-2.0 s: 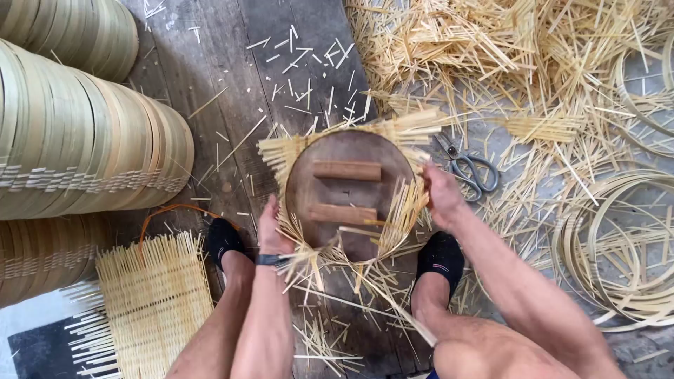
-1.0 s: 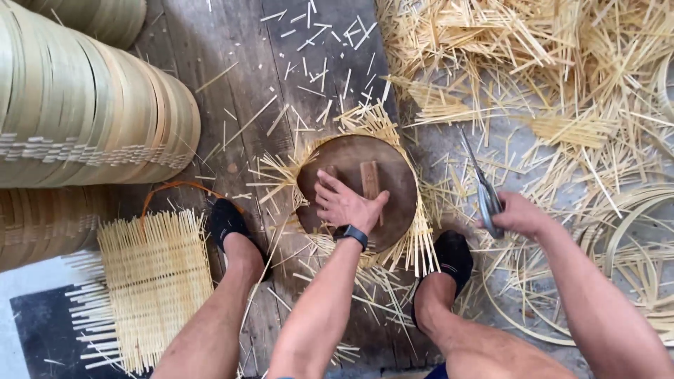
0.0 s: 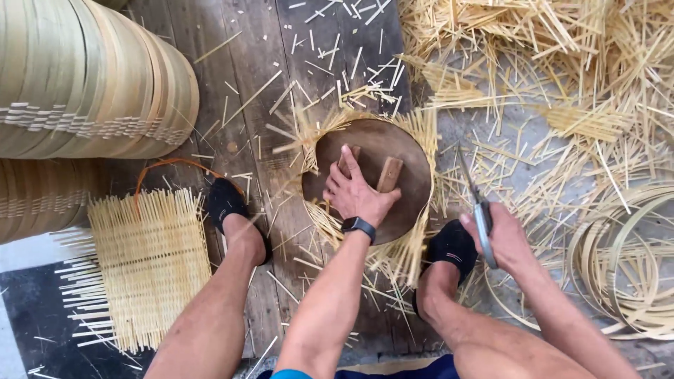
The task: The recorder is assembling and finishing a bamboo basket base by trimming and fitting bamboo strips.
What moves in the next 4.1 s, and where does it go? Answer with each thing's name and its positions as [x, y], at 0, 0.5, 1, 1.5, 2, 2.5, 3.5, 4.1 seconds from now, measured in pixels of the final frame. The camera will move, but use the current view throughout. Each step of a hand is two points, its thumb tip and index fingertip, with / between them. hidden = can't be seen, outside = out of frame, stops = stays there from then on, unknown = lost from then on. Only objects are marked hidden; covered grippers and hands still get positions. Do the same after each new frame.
large metal scissors: [478, 208] [453, 174] [448, 165] [435, 149] [435, 145] [436, 154] [458, 164] [456, 158]
round wooden mold with two handles: [366, 181] [367, 177] [372, 184] [376, 185] [379, 191] [379, 197] [369, 201] [361, 203]
round woven bamboo tray: [366, 184] [367, 181] [372, 186] [376, 188] [378, 193] [376, 197] [367, 201] [359, 202]
left hand: [398, 195]/[348, 142] [399, 192]/[342, 148] [399, 201]/[347, 148] [395, 214]/[362, 149] [387, 229]/[379, 151] [410, 207]/[387, 158] [407, 224]/[402, 200] [397, 212]/[346, 175]
right hand: [463, 216]/[484, 219] [460, 193]/[475, 190] [454, 176]/[473, 168] [445, 169]/[468, 147] [442, 161]/[466, 145] [456, 162]/[466, 150] [461, 172]/[475, 172] [426, 186]/[432, 183]

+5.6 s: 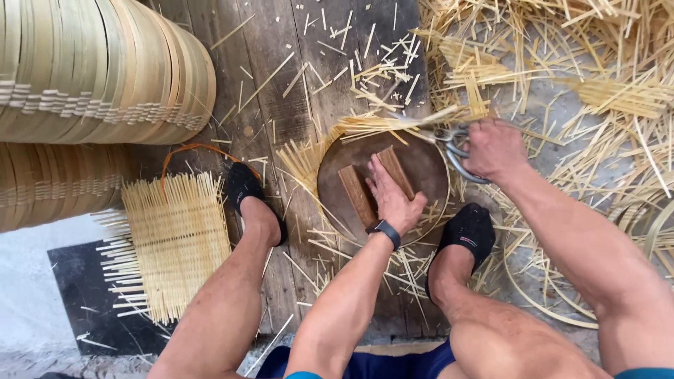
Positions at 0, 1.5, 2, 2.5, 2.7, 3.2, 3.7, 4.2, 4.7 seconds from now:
large metal scissors: [448, 139] [464, 144] [470, 153] [464, 153] [442, 143] [435, 130] [552, 120] [566, 96] [541, 124]
left hand: [421, 193]/[367, 156] [379, 217]/[404, 183] [372, 222]/[404, 199] [401, 223]/[390, 191] [402, 158]/[343, 166] [414, 182]/[353, 156] [417, 190]/[357, 153] [416, 191]/[355, 150] [369, 128]/[373, 93]
right hand: [465, 151]/[478, 133] [476, 158]/[485, 142] [481, 165]/[493, 145] [473, 154]/[472, 133] [460, 158]/[461, 133] [461, 148]/[465, 126] [528, 138]/[533, 153] [557, 103]/[571, 109] [519, 164]/[540, 155]

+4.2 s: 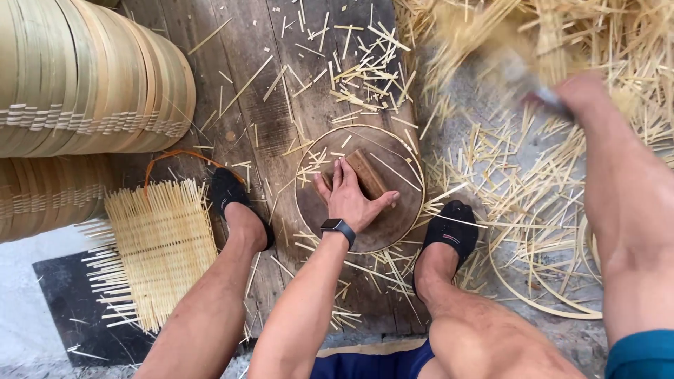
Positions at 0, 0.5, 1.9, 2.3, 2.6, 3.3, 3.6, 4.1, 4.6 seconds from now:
large metal scissors: [539, 95] [515, 124] [514, 130] stops
round wooden mold with two handles: [359, 189] [359, 190] [365, 197] [368, 197] [373, 193] [367, 167] [357, 169] [369, 142] [387, 170]
round woven bamboo tray: [359, 189] [359, 190] [365, 197] [368, 197] [373, 193] [367, 167] [357, 169] [353, 126] [331, 133]
left hand: [396, 196]/[335, 158] [348, 135]/[349, 101] [306, 178]/[304, 177] [304, 181]/[296, 178] [323, 232]/[334, 232] [365, 225]/[368, 228] [348, 225]/[352, 223] [345, 177]/[319, 138] [286, 144]/[288, 120]
right hand: [532, 101]/[547, 106] [499, 163]/[519, 153] [418, 194]/[434, 192] [421, 191]/[427, 193] [429, 176]/[426, 186] [422, 193]/[419, 195] [415, 192]/[417, 185] [359, 168]/[361, 150] [408, 194]/[398, 178]

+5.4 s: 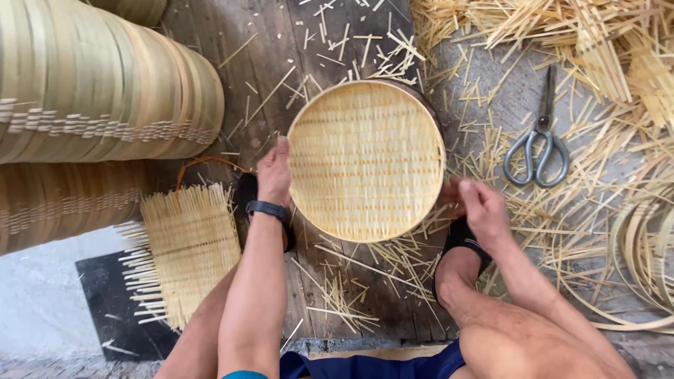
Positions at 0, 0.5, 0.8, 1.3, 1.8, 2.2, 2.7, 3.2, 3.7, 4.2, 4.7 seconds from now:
round woven bamboo tray: [364, 161] [395, 169] [388, 161] [401, 165] [395, 155] [226, 66] outside outside outside outside outside
left hand: [280, 141]/[296, 146] [338, 135]/[309, 121] [433, 237]/[431, 200] [393, 251]/[412, 230] [369, 239]/[391, 219] [224, 154]/[235, 132] outside outside outside [101, 160]/[51, 132] [243, 260]/[233, 260]
right hand: [465, 185]/[450, 184] [459, 184]/[450, 180] [455, 195]/[446, 191] [479, 158]/[467, 156] [495, 159]/[474, 160] [463, 215]/[460, 210] [464, 214]/[464, 213] [466, 214]/[466, 213] [469, 211]/[467, 209] stops

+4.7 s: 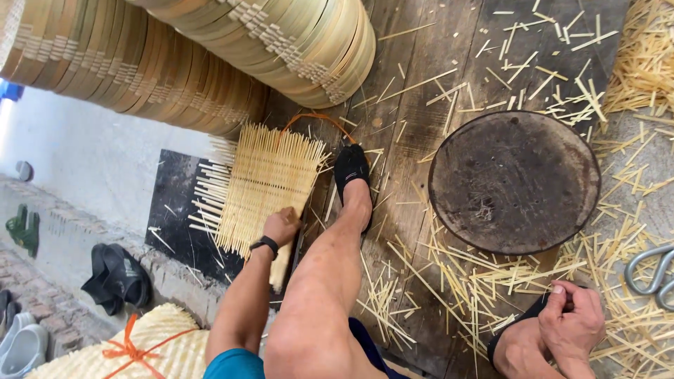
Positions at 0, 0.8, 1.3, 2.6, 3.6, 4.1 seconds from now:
square woven bamboo mat: [266, 189] [265, 197] [266, 203] [510, 215] [520, 203] [519, 201]
left hand: [300, 222]/[290, 217] [296, 233]/[278, 222] [309, 239]/[286, 223] [451, 275]/[467, 263] [429, 194]/[424, 189] [434, 191]/[403, 168]
right hand: [559, 288]/[555, 288] [560, 292]/[556, 292] [563, 289]/[560, 291] [628, 265]/[606, 247] [588, 241]/[591, 228] [590, 240]/[590, 229]

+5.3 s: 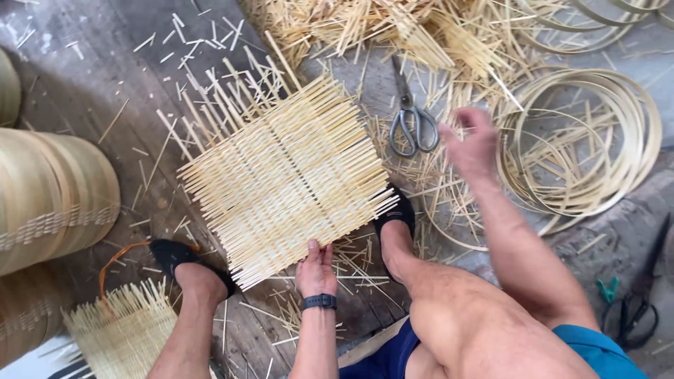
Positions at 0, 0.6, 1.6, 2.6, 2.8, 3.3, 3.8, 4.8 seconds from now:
thin bamboo hoop: hidden [579, 108] [183, 195] [301, 265] [314, 247] [302, 227] [241, 198] [271, 195]
left hand: [311, 243]/[309, 241] [350, 227]/[349, 227] [117, 261]/[133, 254] [192, 249]/[213, 269] [197, 251]/[223, 268] [190, 242]/[211, 261] [151, 254]/[176, 240] [214, 236]/[210, 234]
right hand: [441, 127]/[456, 114] [567, 140]/[573, 135] [265, 144]/[243, 132] [226, 222]/[278, 195] [239, 185]/[301, 171] [280, 135]/[337, 143] [321, 149]/[307, 128] [328, 161]/[331, 155]

